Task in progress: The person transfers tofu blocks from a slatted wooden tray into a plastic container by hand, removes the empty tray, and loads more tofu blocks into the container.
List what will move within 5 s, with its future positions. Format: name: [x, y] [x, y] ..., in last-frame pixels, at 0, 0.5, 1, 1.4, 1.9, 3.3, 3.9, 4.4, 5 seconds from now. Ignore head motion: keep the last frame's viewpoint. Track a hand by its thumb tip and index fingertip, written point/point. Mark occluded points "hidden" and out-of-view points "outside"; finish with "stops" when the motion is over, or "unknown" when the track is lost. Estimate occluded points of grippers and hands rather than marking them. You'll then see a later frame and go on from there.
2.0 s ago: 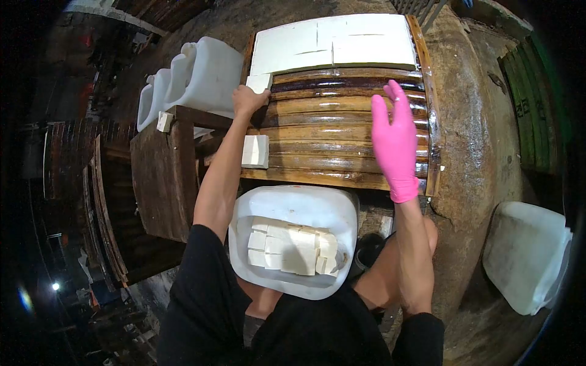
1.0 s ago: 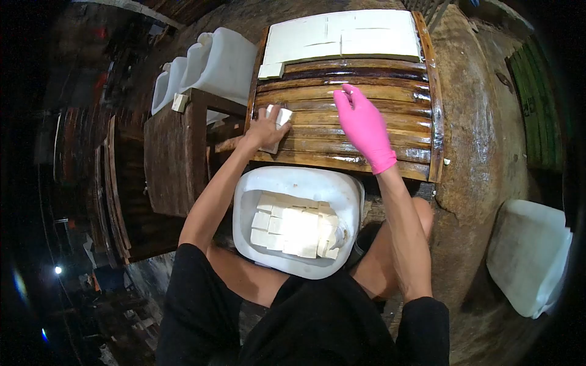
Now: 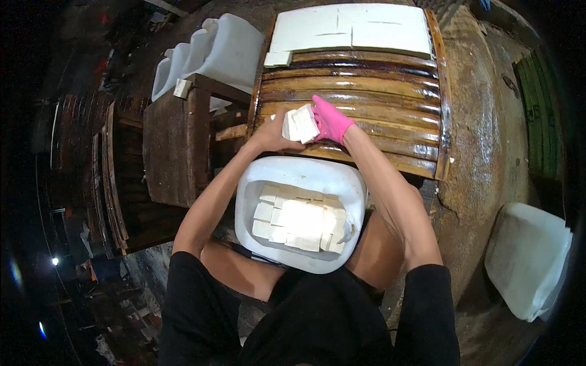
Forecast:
stack of white tofu blocks: [300, 124] [311, 108] [308, 197] [289, 204] [313, 191] hidden hidden hidden hidden
bunch of white tofu blocks: [410, 38] [410, 38] [410, 38] [410, 38] [410, 38] [411, 41] [400, 37] [371, 188] [308, 233]
left hand: [300, 148]/[286, 112] [302, 141]/[296, 81] [176, 145]/[179, 121] [181, 163]/[179, 144] [186, 160]/[188, 143] [306, 124]/[296, 117] [303, 123]/[296, 118] [316, 124]/[309, 122] [314, 125]/[313, 120]
right hand: [310, 93]/[295, 110] [324, 78]/[297, 87] [330, 168]/[293, 167] [289, 184]/[269, 182] [307, 168]/[309, 167] [417, 36]/[424, 33] [415, 29]/[396, 25] [413, 165]/[367, 137] [297, 218]/[298, 227]

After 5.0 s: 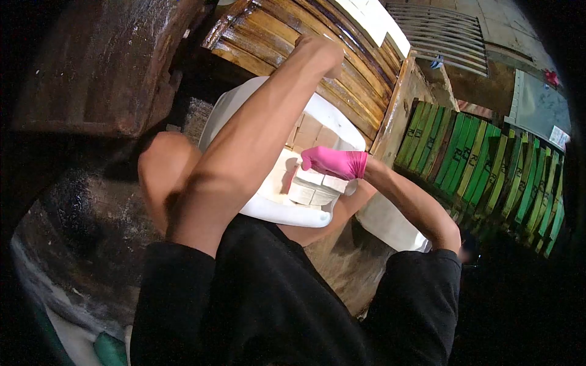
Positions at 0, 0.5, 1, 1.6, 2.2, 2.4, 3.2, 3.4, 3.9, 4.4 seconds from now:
bunch of white tofu blocks: [316, 187] [296, 191] [285, 193] [292, 191] [299, 190] stops
bunch of white tofu blocks: hidden hidden hidden hidden [361, 27] [380, 32] [364, 184] [310, 163] [306, 141] [311, 139]
left hand: [330, 74]/[318, 65] [331, 73]/[320, 66] [330, 69]/[315, 61] [335, 78]/[321, 64] [324, 78]/[306, 62] [328, 72]/[311, 58] [334, 80]/[319, 68] [325, 82]/[317, 75] [326, 84]/[320, 79] [335, 86]/[321, 75]
right hand: [301, 168]/[297, 178] [306, 162]/[309, 158] [287, 189]/[279, 181] [281, 195]/[276, 188] [362, 29]/[364, 31] [375, 27]/[370, 20] [363, 174]/[352, 162] [311, 155]/[305, 146] [311, 129]/[307, 121] [324, 141]/[323, 133]

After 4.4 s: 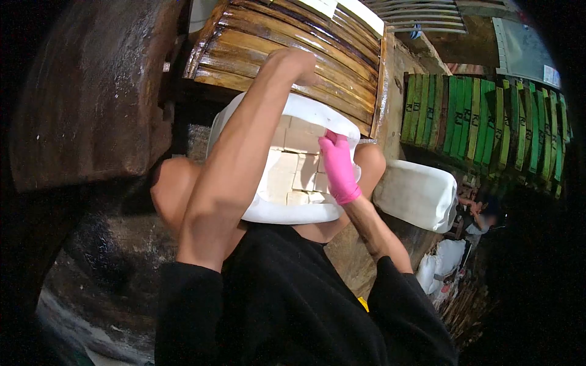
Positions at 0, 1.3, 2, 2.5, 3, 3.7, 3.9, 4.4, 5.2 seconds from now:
narrow bunch of white tofu blocks: hidden [326, 12] [323, 155] [329, 151] [326, 163] stops
bunch of white tofu blocks: [373, 20] [373, 20] [373, 20] [373, 20] [373, 20] [373, 20] [373, 20] [370, 20] [396, 106]
left hand: [317, 82]/[301, 75] [306, 75]/[287, 66] [316, 86]/[299, 75] [313, 89]/[302, 85] [321, 90]/[307, 81] [314, 86]/[299, 78] [310, 82]/[293, 72] [304, 70]/[284, 62] [322, 75]/[301, 64]
right hand: [319, 136]/[317, 129] [330, 21]/[333, 8] [328, 145]/[325, 137] [335, 130]/[339, 123] [322, 152]/[335, 143] [405, 94]/[379, 91] [407, 56]/[396, 52] [381, 19]/[370, 16] [417, 101]/[398, 88]

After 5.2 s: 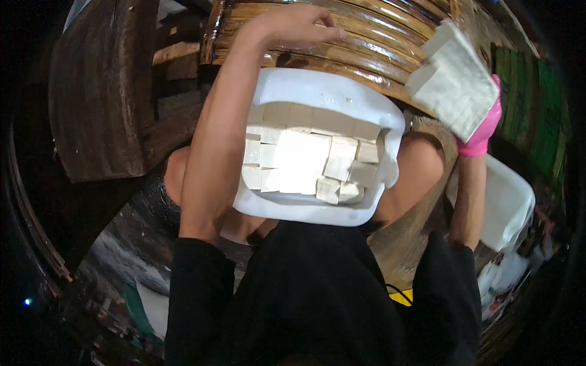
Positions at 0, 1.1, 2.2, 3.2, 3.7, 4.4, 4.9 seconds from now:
bunch of white tofu blocks: [455, 82] [282, 123] hidden hidden hidden hidden hidden
bunch of white tofu blocks: hidden hidden outside [436, 103] [319, 173] [313, 172] [313, 172]
left hand: [345, 39]/[326, 28] [348, 41]/[332, 30] [325, 45]/[306, 39] [339, 47]/[319, 39] [346, 48]/[324, 42] [348, 49]/[326, 40] [334, 47]/[319, 38]
right hand: [492, 78]/[462, 55] [257, 120]/[263, 119] outside [484, 73]/[443, 61] [299, 144]/[292, 161] [301, 129]/[304, 128] outside

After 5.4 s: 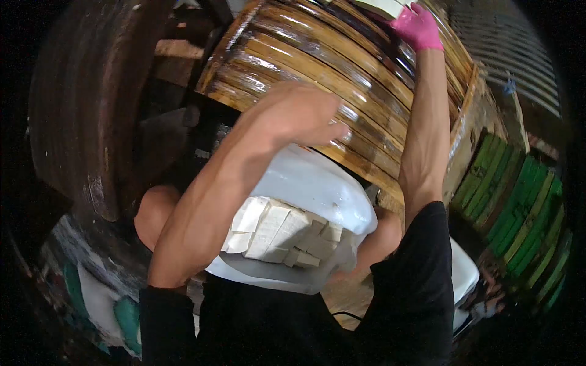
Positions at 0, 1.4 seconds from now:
bunch of white tofu blocks: [389, 8] [298, 184]
left hand: [340, 135]/[320, 114] [358, 139]/[342, 110]
right hand: outside [305, 157]/[286, 149]

